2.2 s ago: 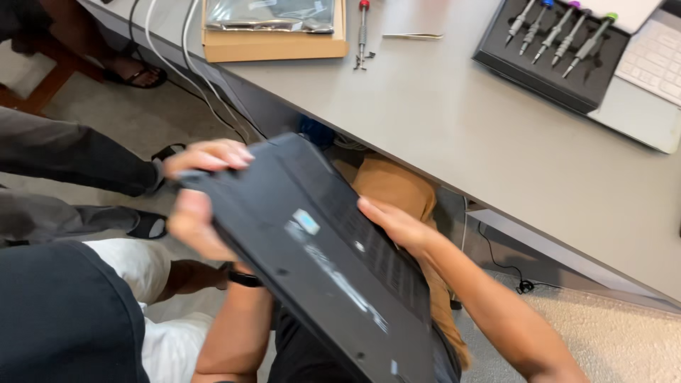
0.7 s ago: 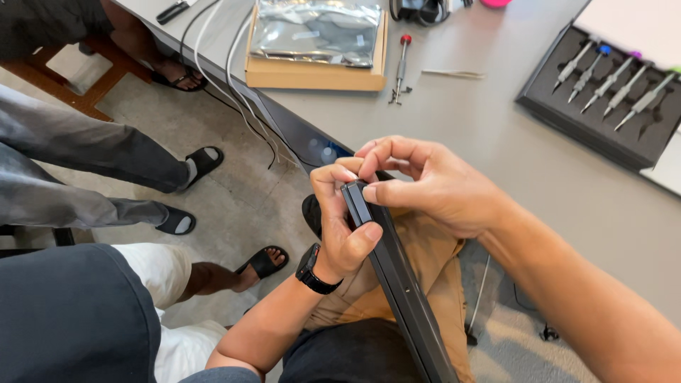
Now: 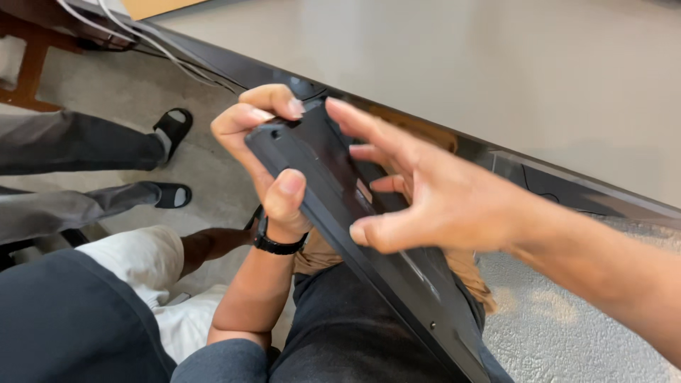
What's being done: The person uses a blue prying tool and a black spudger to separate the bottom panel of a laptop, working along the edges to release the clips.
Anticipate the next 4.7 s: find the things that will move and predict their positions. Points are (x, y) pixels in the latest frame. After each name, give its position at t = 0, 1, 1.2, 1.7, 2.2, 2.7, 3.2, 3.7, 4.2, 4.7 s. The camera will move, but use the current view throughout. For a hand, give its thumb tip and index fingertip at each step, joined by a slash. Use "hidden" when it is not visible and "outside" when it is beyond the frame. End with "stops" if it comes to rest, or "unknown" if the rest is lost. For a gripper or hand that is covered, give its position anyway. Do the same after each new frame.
black laptop: (372, 239) (332, 236) (313, 234) (304, 217) (418, 180) (387, 179) (369, 179) (384, 234) (406, 256) (388, 239)
left hand: (295, 178)/(265, 129) (163, 180)/(230, 175) (143, 161)/(205, 163) (9, 101)/(99, 44) (294, 129)/(369, 109) (277, 95)/(300, 81) (247, 83)/(283, 63) (218, 243)/(294, 185) (272, 303)/(337, 236) (262, 266)/(317, 210)
right hand: (362, 235)/(333, 109) (441, 241)/(433, 237) (390, 226)/(408, 225) (409, 271)/(420, 220) (453, 249)/(473, 233) (541, 214)/(509, 213) (514, 210)/(510, 234) (525, 301)/(571, 260) (546, 290)/(553, 275) (521, 289)/(539, 263)

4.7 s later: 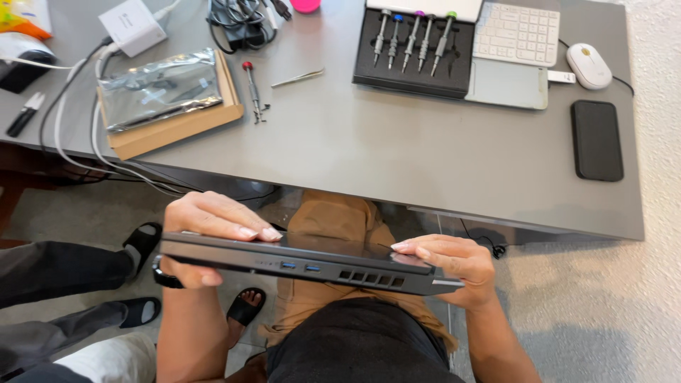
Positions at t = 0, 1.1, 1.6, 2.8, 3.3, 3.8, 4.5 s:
black laptop: (309, 263) (376, 234) (433, 292) (353, 244) (357, 250) (361, 257) (366, 285)
left hand: (220, 289)/(254, 247) (268, 276)/(294, 225) (367, 361)/(379, 298) (342, 222)/(381, 248) unknown
right hand: (418, 288)/(417, 263) (451, 255)/(460, 246) (524, 275)/(464, 255) (395, 250)/(398, 266) unknown

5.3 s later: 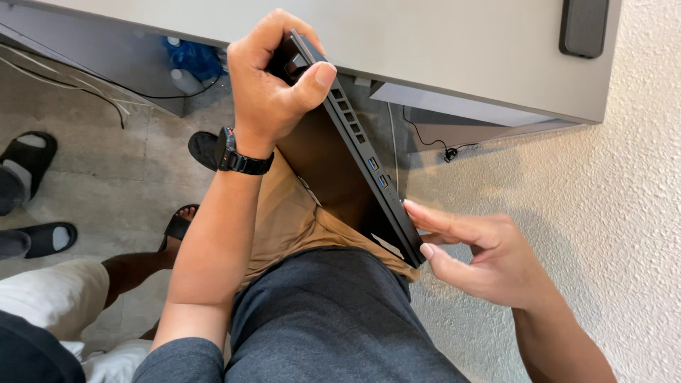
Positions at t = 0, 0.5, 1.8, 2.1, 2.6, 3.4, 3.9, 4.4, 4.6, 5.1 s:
black laptop: (346, 160) (366, 168) (292, 205) (275, 192) (281, 190) (310, 195) (273, 183) (247, 163) (246, 163) (251, 153)
left hand: (333, 71)/(316, 64) (365, 78)/(334, 71) (226, 120)/(272, 105) (176, 134)/(252, 108) (182, 146)/(262, 105) (224, 142)/(285, 102) (182, 63)/(249, 73) (129, 36)/(207, 57) (127, 29)/(205, 53) (149, 17)/(213, 45)
right hand: (425, 258)/(410, 215) (435, 257)/(420, 198) (330, 307)/(323, 247) (312, 310)/(302, 248) (356, 277)/(309, 249) (370, 264)/(351, 239) (324, 310)/(310, 229) (280, 296)/(276, 219) (280, 297)/(275, 218) (299, 278)/(268, 282)

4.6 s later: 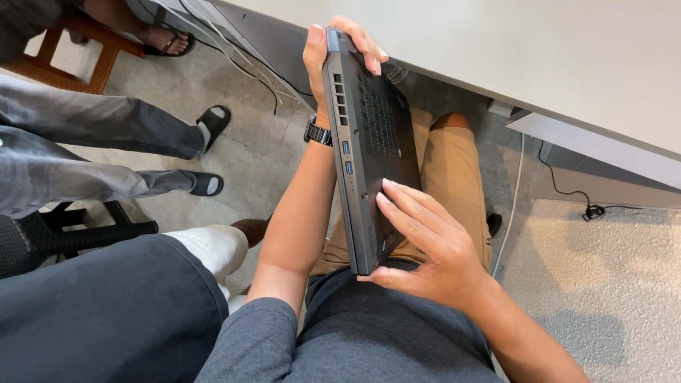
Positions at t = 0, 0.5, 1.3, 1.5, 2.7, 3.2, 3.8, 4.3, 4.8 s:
black laptop: (372, 152) (380, 143) (399, 149) (403, 145) (430, 203) (426, 199) (423, 197) (430, 196) (430, 196)
left hand: (317, 31)/(366, 56) (336, 23)/(375, 50) (364, 25)/(402, 52) (367, 24)/(403, 49) (429, 107)/(441, 114) (425, 116)/(438, 122) (414, 122)/(432, 122) (425, 125)/(440, 127) (415, 130)/(435, 132)
right hand: (365, 279)/(383, 206) (391, 264)/(364, 256) (398, 268)/(386, 253) (409, 263)/(384, 253) (440, 342)/(460, 224) (438, 315)/(461, 206) (438, 341)/(447, 229) (434, 289)/(450, 177) (426, 243)/(450, 124)

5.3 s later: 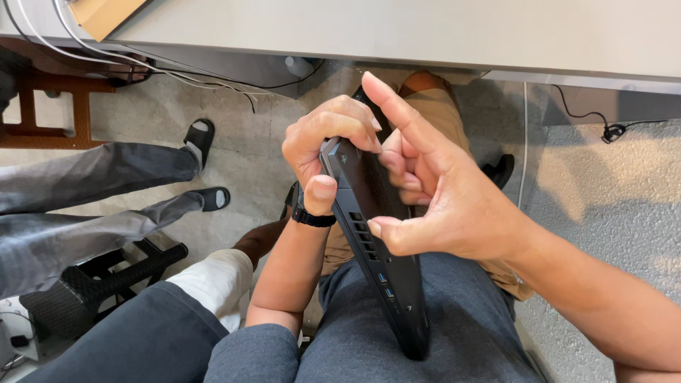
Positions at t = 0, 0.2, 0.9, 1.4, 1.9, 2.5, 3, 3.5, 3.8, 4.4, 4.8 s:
black laptop: (381, 236) (385, 241) (391, 211) (386, 208) (362, 241) (339, 231) (295, 193) (310, 223) (317, 222) (327, 219) (329, 214)
left hand: (326, 186)/(369, 157) (336, 193)/(373, 157) (342, 181)/(380, 151) (321, 132)/(364, 121) (261, 85)/(329, 92) (276, 117)/(319, 136) (232, 246)/(225, 180) (258, 235)/(237, 167) (258, 231)/(236, 164) (279, 231)/(240, 157) (279, 238)/(247, 158)
right hand: (379, 236)/(371, 89) (380, 215)/(359, 77) (425, 330)/(413, 204) (437, 355)/(420, 293) (399, 345)/(417, 276) (338, 318)/(308, 249) (293, 259)/(237, 213) (257, 211)/(223, 203) (256, 214)/(223, 204) (273, 211)/(246, 198) (285, 223)/(249, 200)

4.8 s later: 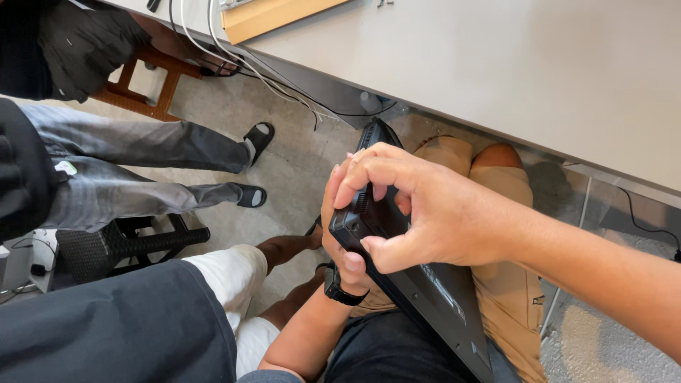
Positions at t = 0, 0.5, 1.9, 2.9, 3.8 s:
black laptop: (413, 255) (413, 253) (415, 245) (417, 232) (405, 217)
left hand: (356, 263)/(341, 179) (350, 248)/(339, 207) (350, 252)/(345, 229) (318, 230)/(345, 212) (275, 194)/(318, 202)
right hand: (375, 252)/(349, 220) (376, 250)/(356, 202) (428, 318)/(409, 197) outside/(477, 294) outside/(452, 298)

